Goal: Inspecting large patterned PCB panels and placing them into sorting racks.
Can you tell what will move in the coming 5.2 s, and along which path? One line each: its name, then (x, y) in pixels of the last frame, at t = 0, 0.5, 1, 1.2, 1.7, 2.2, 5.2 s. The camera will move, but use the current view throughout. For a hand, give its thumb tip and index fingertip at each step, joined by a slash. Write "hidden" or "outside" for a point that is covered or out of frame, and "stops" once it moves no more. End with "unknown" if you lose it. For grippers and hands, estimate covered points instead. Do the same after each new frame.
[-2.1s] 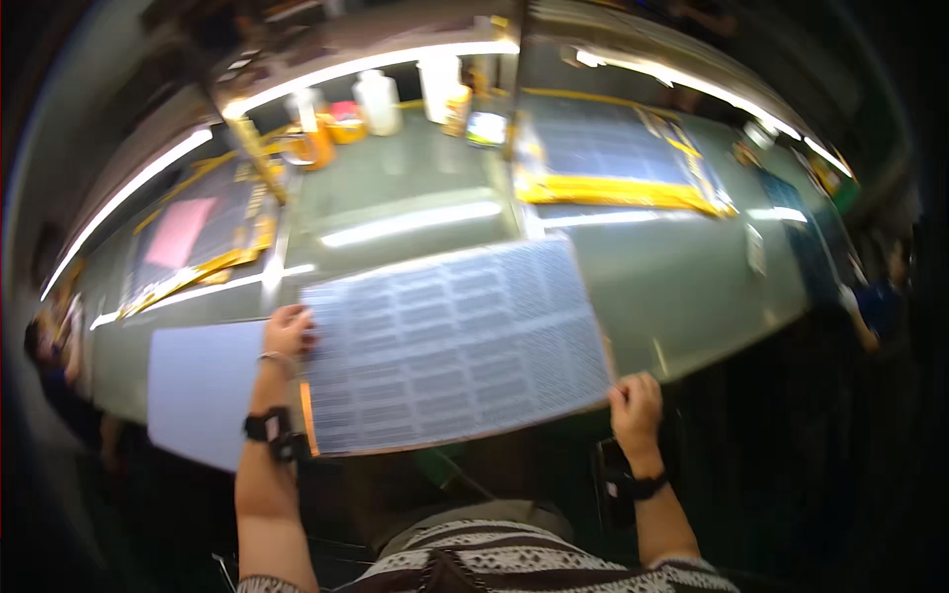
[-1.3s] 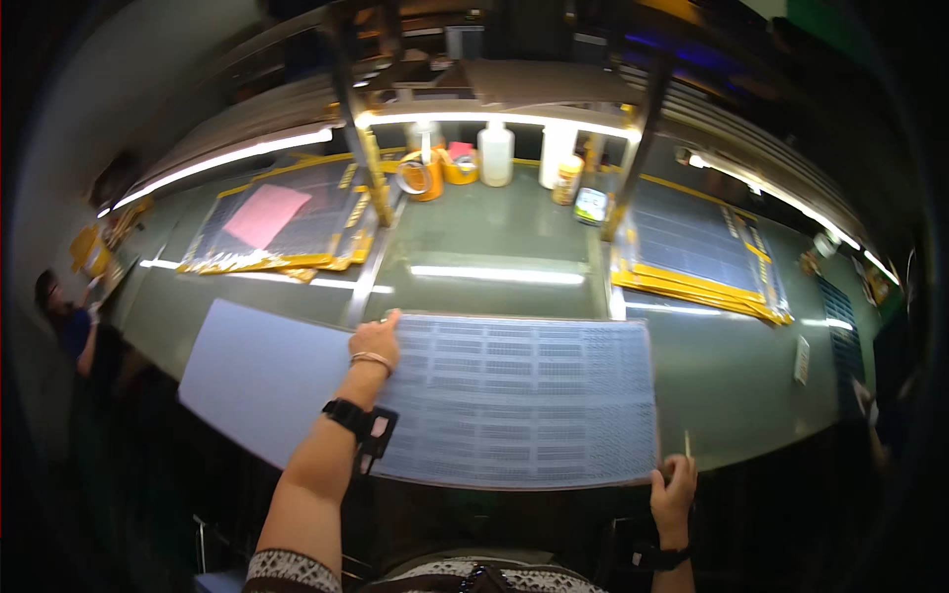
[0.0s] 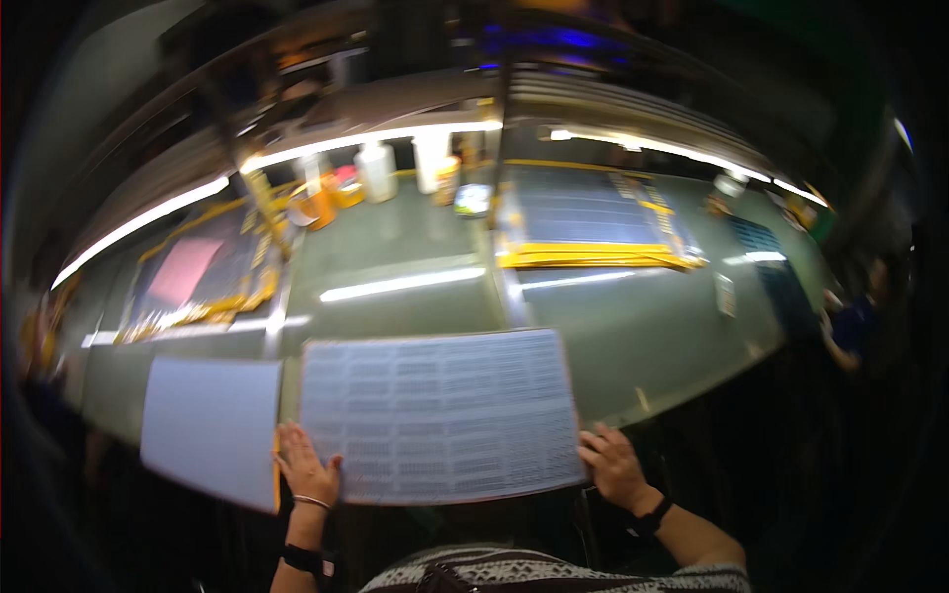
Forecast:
pale blue copper-edged PCB panel: (442, 420) (420, 423) (428, 328) (465, 367) (409, 433) stops
pale blue copper-edged PCB panel: (211, 430) (211, 430) (211, 430) (220, 415) (209, 416) (156, 428) (260, 546)
left hand: (337, 454)/(296, 428) (305, 477)/(320, 487) (148, 477)/(158, 485) (226, 468)/(247, 467) (225, 491)/(216, 477) (162, 497)/(173, 441) (310, 561)/(298, 559)
right hand: (597, 463)/(585, 450) (578, 428)/(567, 422) (605, 263)/(596, 267) (589, 303)/(583, 309) (405, 468)/(396, 438) (244, 464)/(202, 471) unknown

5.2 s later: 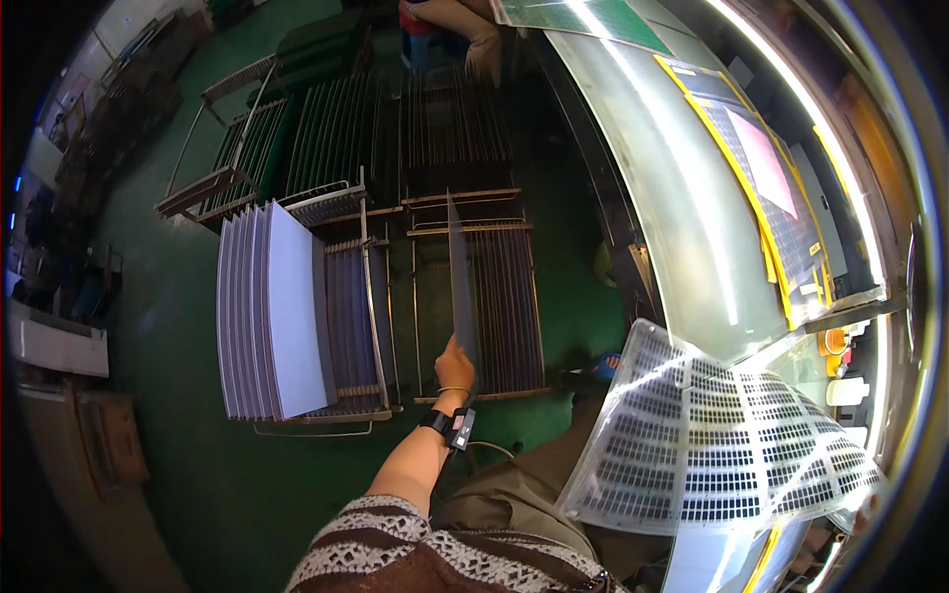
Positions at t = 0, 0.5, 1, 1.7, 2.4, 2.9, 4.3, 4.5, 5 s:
pale blue copper-edged PCB panel: (719, 563) (719, 563) (719, 563) (719, 563) (719, 563) (719, 563) (732, 548) stops
clear film with black block pattern: hidden hidden hidden (691, 520) (710, 530) (707, 529) (694, 515) (694, 510) (693, 518)
left hand: (461, 349)/(457, 331) (466, 339)/(460, 322) (626, 410)/(637, 457) (686, 397)/(695, 396) (748, 405)/(752, 403) (754, 401)/(744, 396) (744, 410)/(757, 390) (743, 407)/(758, 384) (741, 410)/(758, 382)

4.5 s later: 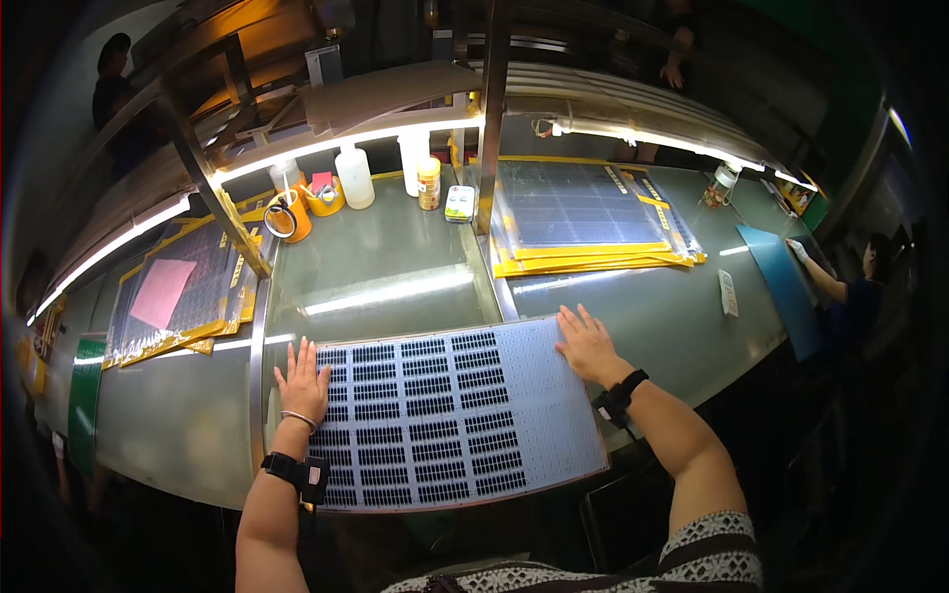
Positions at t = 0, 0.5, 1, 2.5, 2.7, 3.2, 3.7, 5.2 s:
pale blue copper-edged PCB panel: (445, 420) (454, 420) (457, 419) (365, 384) (325, 24) hidden hidden hidden
clear film with black block pattern: (445, 420) (454, 421) (456, 419) (398, 349) (339, 23) hidden hidden hidden
left hand: (329, 372)/(312, 348) (333, 372)/(310, 348) (333, 371)/(310, 347) (256, 490)/(274, 474) (170, 443)/(183, 403) (330, 566)/(334, 563) outside unknown
right hand: (559, 348)/(561, 317) (561, 349)/(567, 318) (571, 368)/(574, 333) (688, 384)/(675, 369) (648, 185)/(620, 166) (212, 74)/(213, 74) (212, 425)/(221, 424) (304, 571)/(299, 565)

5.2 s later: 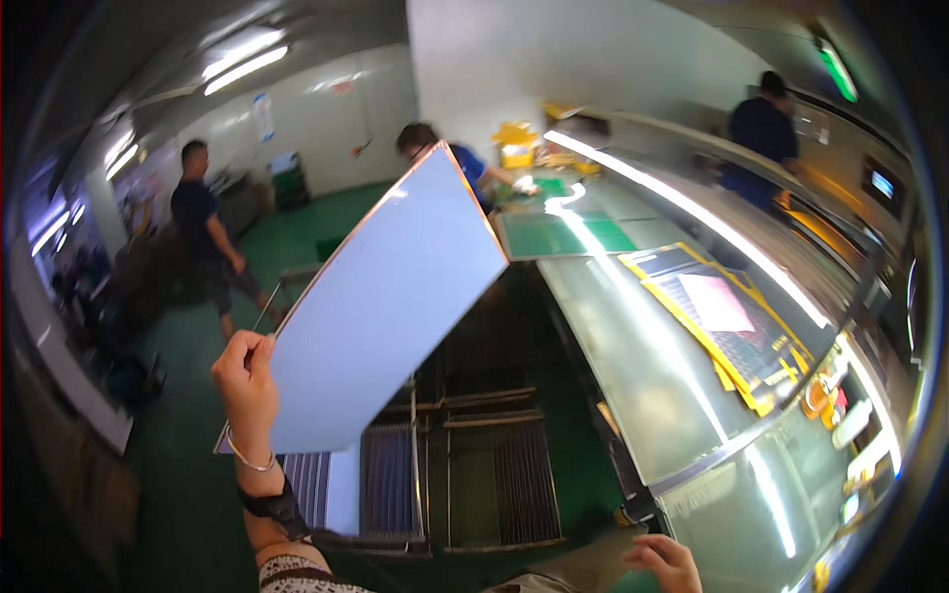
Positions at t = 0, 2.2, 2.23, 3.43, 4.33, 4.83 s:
pale blue copper-edged PCB panel: (378, 304) (720, 566) stops
left hand: (266, 340)/(262, 353) (632, 510)/(631, 524) (635, 509)/(634, 524) (582, 498)/(575, 507) (610, 433)/(619, 410) (609, 438)/(617, 412)
right hand: (647, 551)/(637, 542) outside outside outside unknown

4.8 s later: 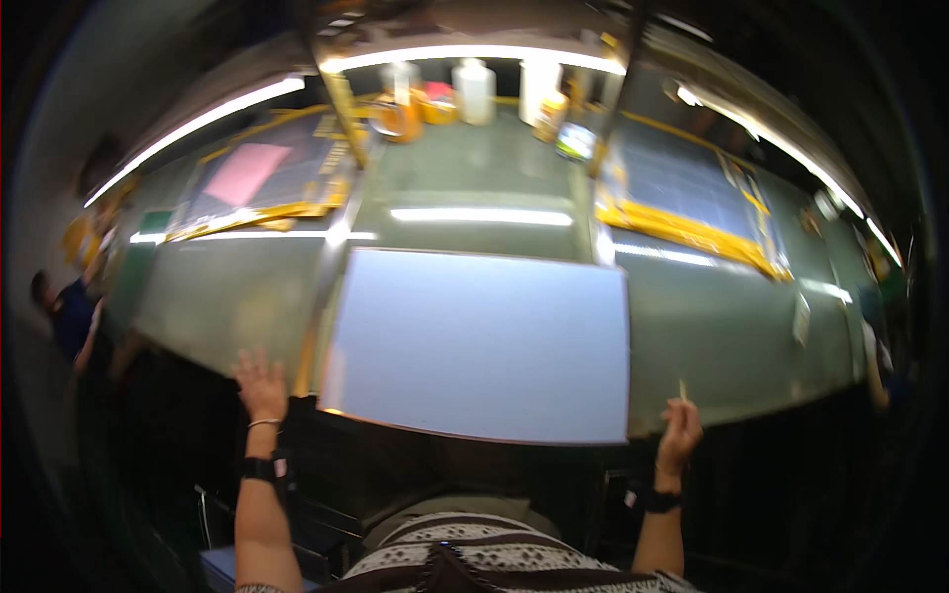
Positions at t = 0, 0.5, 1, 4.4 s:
left hand: (279, 367)/(261, 347) (402, 497)/(400, 494) (391, 485)/(383, 489) (386, 559)/(392, 554)
right hand: (680, 405)/(673, 405) (652, 396)/(645, 394) (570, 446)/(561, 438) (513, 424)/(477, 407)

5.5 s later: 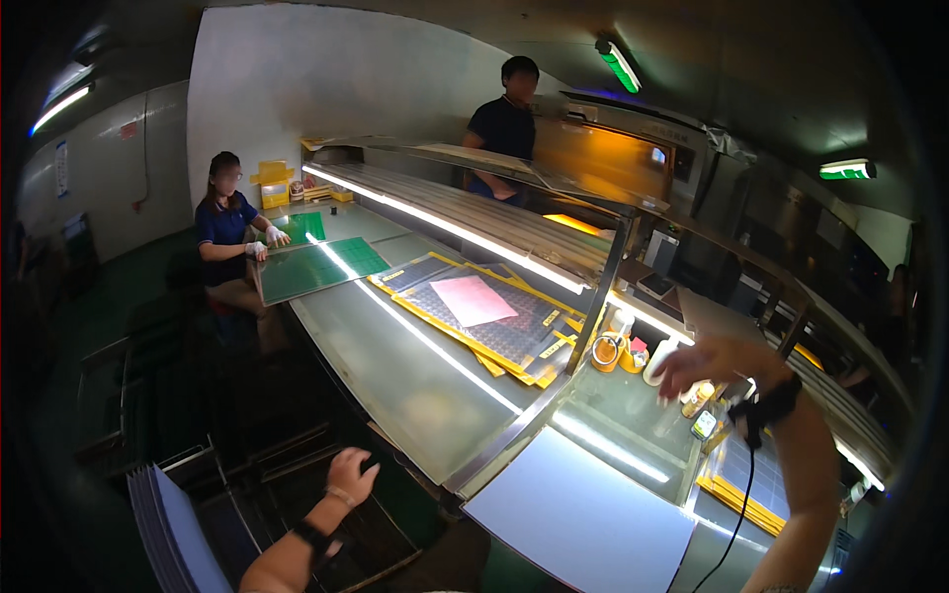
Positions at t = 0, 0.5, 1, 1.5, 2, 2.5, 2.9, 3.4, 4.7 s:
pale blue copper-edged PCB panel: hidden (511, 227) (502, 238) (381, 400) (369, 417) (386, 416) (388, 406) (396, 411) (396, 413)
clear film with black block pattern: hidden hidden hidden hidden hidden hidden hidden (396, 411) (445, 297)
left hand: (376, 471)/(368, 458) (427, 438)/(412, 416) (428, 437)/(412, 418) (332, 418)/(354, 416) (354, 470)/(370, 465) (350, 465)/(367, 459) (330, 440)/(363, 432) (381, 442)/(403, 438) (367, 449)/(361, 448)
right hand: (676, 384)/(658, 380) (530, 273)/(537, 248) (545, 285)/(542, 281) (480, 440)/(468, 425) (378, 527)/(382, 505) (380, 525)/(385, 505) (405, 484)/(390, 461) (494, 448)/(490, 449) (586, 366)/(582, 360)

